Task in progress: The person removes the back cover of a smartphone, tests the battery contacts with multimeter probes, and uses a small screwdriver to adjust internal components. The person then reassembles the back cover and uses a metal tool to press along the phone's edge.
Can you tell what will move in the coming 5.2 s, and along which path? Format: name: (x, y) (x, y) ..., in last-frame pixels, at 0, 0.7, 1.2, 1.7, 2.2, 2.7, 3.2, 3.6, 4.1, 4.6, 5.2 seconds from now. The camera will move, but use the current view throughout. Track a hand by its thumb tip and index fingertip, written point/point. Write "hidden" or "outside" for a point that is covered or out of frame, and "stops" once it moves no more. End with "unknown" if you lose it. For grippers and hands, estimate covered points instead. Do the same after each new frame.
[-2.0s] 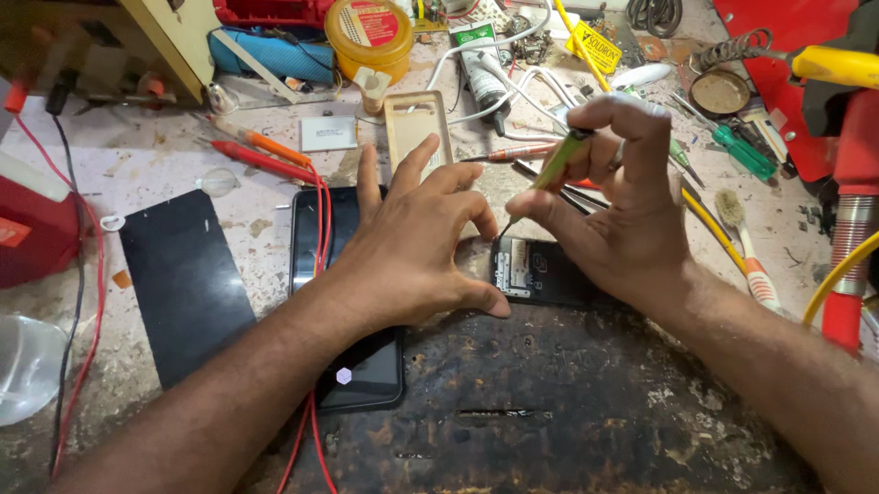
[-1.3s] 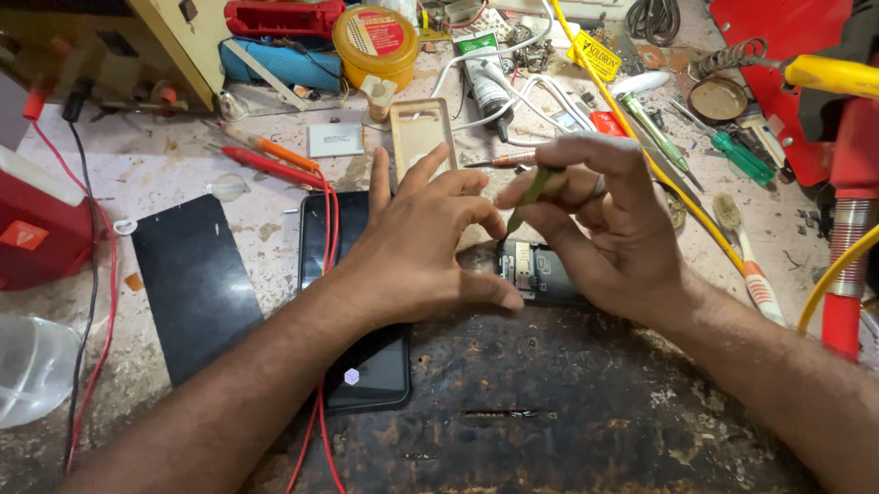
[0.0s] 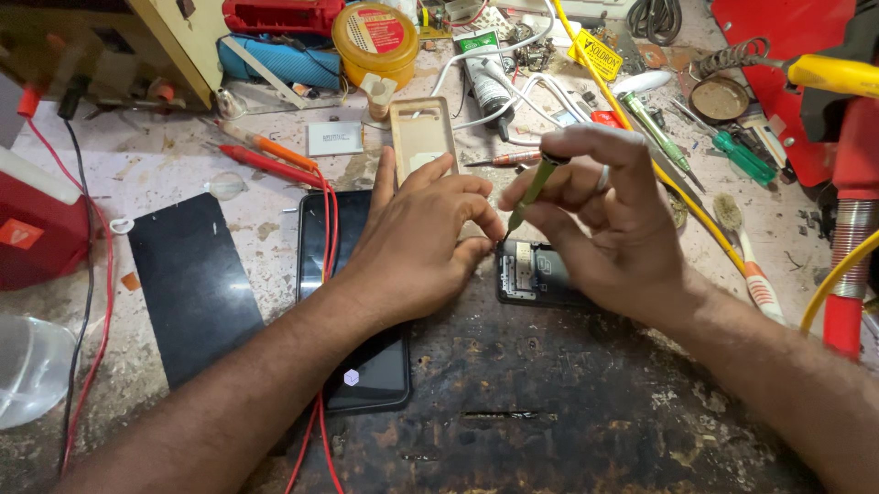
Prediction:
green precision screwdriver: (530, 195) (538, 186) (550, 218) (614, 164) (612, 226) (594, 246) (592, 255) (589, 260) (574, 245) stops
left hand: (482, 246)/(492, 240) (502, 321)/(501, 237) (501, 313)/(511, 211) (499, 299)/(505, 218) (510, 322)/(518, 223) (510, 317)/(517, 229) (511, 317)/(519, 228) (512, 316)/(519, 227) (511, 317)/(518, 229) (506, 314)/(515, 232) (506, 312)/(514, 225)
right hand: (522, 216)/(553, 141) (528, 214)/(567, 136) (553, 234)/(589, 162) (595, 168)/(658, 88) (611, 236)/(676, 168) (596, 263)/(650, 208) (589, 280)/(651, 216) (573, 294)/(646, 225) (580, 272)/(621, 206) (569, 273)/(617, 202) (557, 285)/(601, 205)

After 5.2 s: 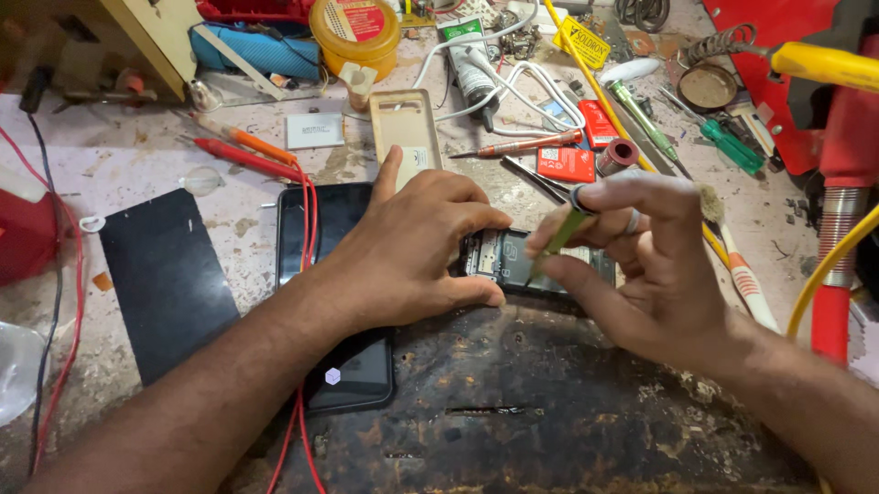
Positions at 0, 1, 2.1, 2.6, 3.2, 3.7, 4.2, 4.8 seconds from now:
green precision screwdriver: (559, 239) (582, 183) (588, 184) (565, 196) (631, 176) (629, 186) (608, 192) (610, 193)
small black keypad phone: (540, 265) (542, 272) (542, 271) (532, 273) (507, 270) stops
left hand: (495, 306)/(503, 218) (502, 317)/(513, 224) (522, 326)/(521, 221) (518, 324)/(515, 233) (481, 315)/(487, 227) stops
right hand: (545, 278)/(588, 196) (565, 210)/(628, 146) (569, 208)/(622, 145) (545, 238)/(600, 165) (610, 201)/(685, 126) (588, 214)/(668, 138) (584, 220)/(638, 153) (596, 223)/(647, 156)

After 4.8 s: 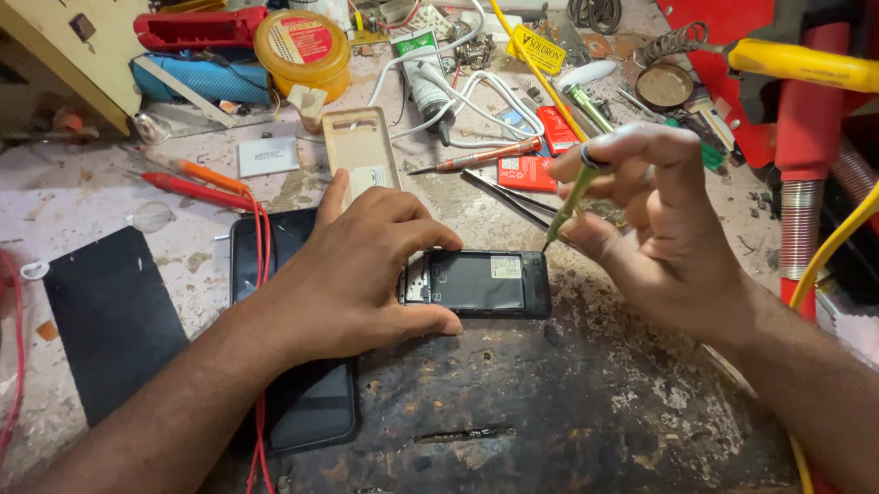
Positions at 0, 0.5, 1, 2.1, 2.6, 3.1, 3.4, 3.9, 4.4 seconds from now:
green precision screwdriver: (571, 200) (570, 192) (592, 208) (585, 215) (579, 216) (625, 120) (638, 163) (632, 179) (632, 179)
small black keypad phone: (477, 284) (476, 282) (473, 258) (471, 258) (470, 258) (486, 268) (516, 291) (489, 286) (487, 281)
left hand: (456, 335)/(454, 241) (454, 333)/(453, 241) (459, 302)/(443, 227) (457, 310)/(443, 226) (456, 311)/(442, 225) (470, 309)/(462, 233) (486, 299)/(470, 277) (474, 258)/(465, 244) (490, 302)/(470, 220)
right hand: (564, 229)/(606, 161) (562, 220)/(600, 147) (579, 234)/(637, 149) (567, 241)/(595, 175) (559, 249)/(585, 173) (612, 169)/(625, 94) (622, 175)/(610, 149) (533, 332)/(518, 243) (538, 317)/(532, 255)

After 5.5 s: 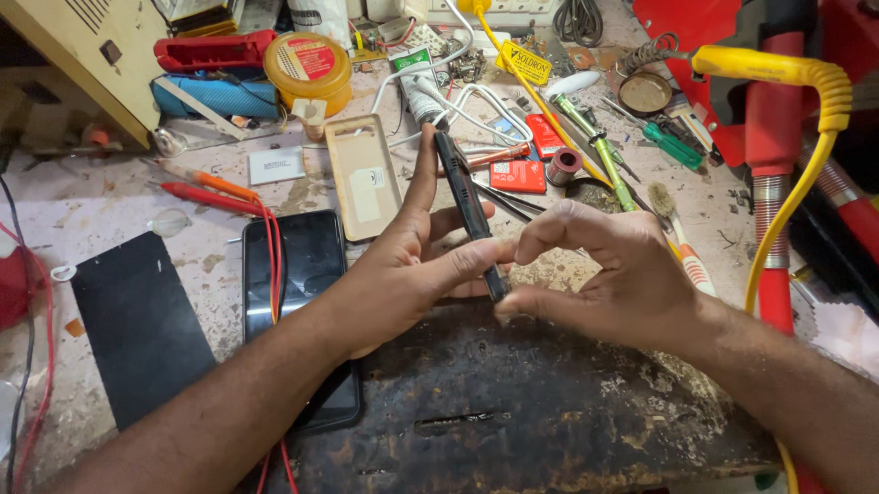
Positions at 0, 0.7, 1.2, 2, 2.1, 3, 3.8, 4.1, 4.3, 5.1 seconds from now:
small black keypad phone: (468, 213) (474, 191) (469, 200) (463, 204) (462, 203) (470, 212) (467, 223) (462, 230) (462, 238) (451, 215)
left hand: (484, 244)/(414, 130) (477, 248)/(404, 132) (494, 263)/(407, 127) (496, 277)/(402, 142) (496, 274)/(398, 133) (494, 281)/(425, 133) (480, 255)/(427, 121) (466, 243)/(435, 136) (452, 218)/(435, 154) (415, 164)/(403, 126)
right hand: (511, 308)/(522, 252) (527, 275)/(501, 194) (532, 278)/(519, 182) (506, 285)/(537, 224) (507, 285)/(537, 224) (498, 297)/(531, 231) (497, 302)/(530, 239) (495, 310)/(519, 248) (496, 316)/(517, 253) (496, 281)/(491, 221)

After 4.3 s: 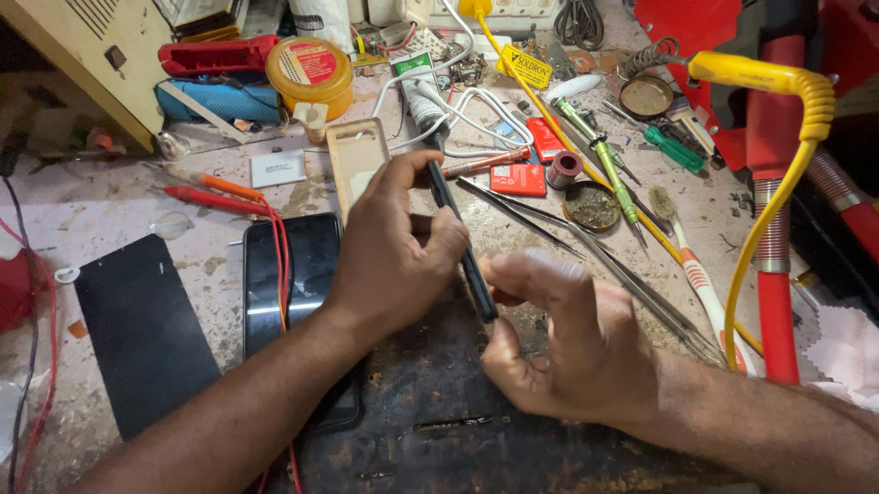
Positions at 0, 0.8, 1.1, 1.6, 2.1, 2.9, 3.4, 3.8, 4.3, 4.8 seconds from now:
small black keypad phone: (461, 242) (451, 219) (494, 211) (482, 259) (489, 214) (489, 215) (507, 222) (519, 178) (521, 219) (529, 218)
left hand: (452, 221)/(435, 157) (415, 168)/(403, 129) (483, 233)/(465, 153) (457, 195)/(469, 165) (465, 232)/(469, 147) (467, 213)/(465, 150) (500, 266)/(484, 173) (487, 226)/(465, 194) (533, 281)/(518, 140) (512, 266)/(519, 163)
right hand: (496, 320)/(517, 257) (495, 284)/(491, 224) (494, 285)/(498, 169) (478, 283)/(476, 192) (485, 276)/(491, 158) (490, 272)/(492, 161) (508, 262)/(501, 159) (573, 181)/(580, 109) (530, 254)/(539, 139) (522, 260)/(538, 152)

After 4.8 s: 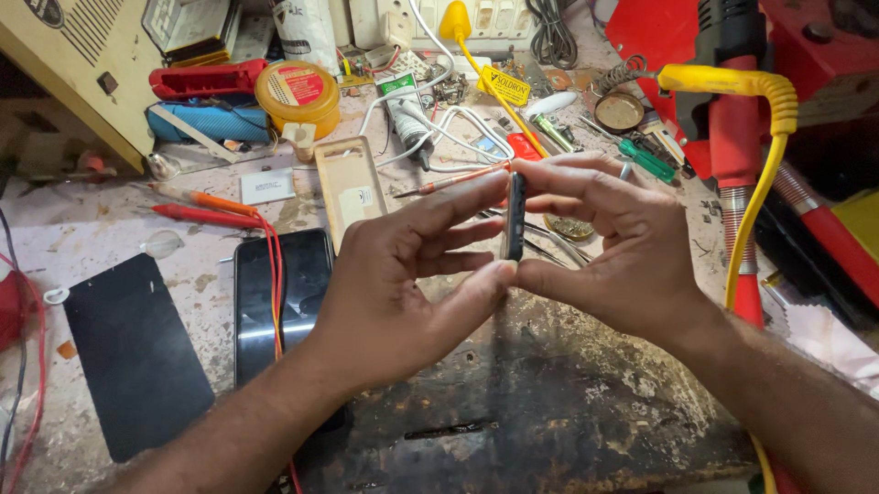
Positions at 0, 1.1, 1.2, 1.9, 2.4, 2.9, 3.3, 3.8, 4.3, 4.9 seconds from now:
small black keypad phone: (512, 228) (513, 236) (512, 236) (511, 225) (522, 236) (516, 245) (516, 245) (516, 256) (502, 266) (448, 283)
left hand: (497, 275)/(501, 176) (481, 268)/(494, 176) (481, 264)/(492, 177) (481, 237)/(488, 180) (516, 286)/(511, 181) (525, 296)/(508, 193) (524, 299)/(504, 196) (496, 264)/(502, 188) (440, 213)/(488, 187) (426, 199)/(468, 220)
right hand: (508, 269)/(519, 165) (502, 291)/(502, 184) (501, 290)/(502, 184) (497, 275)/(498, 172) (508, 280)/(527, 172) (527, 297)/(575, 206) (529, 296)/(580, 221) (520, 292)/(554, 204) (529, 236)/(539, 188) (515, 257)/(515, 224)

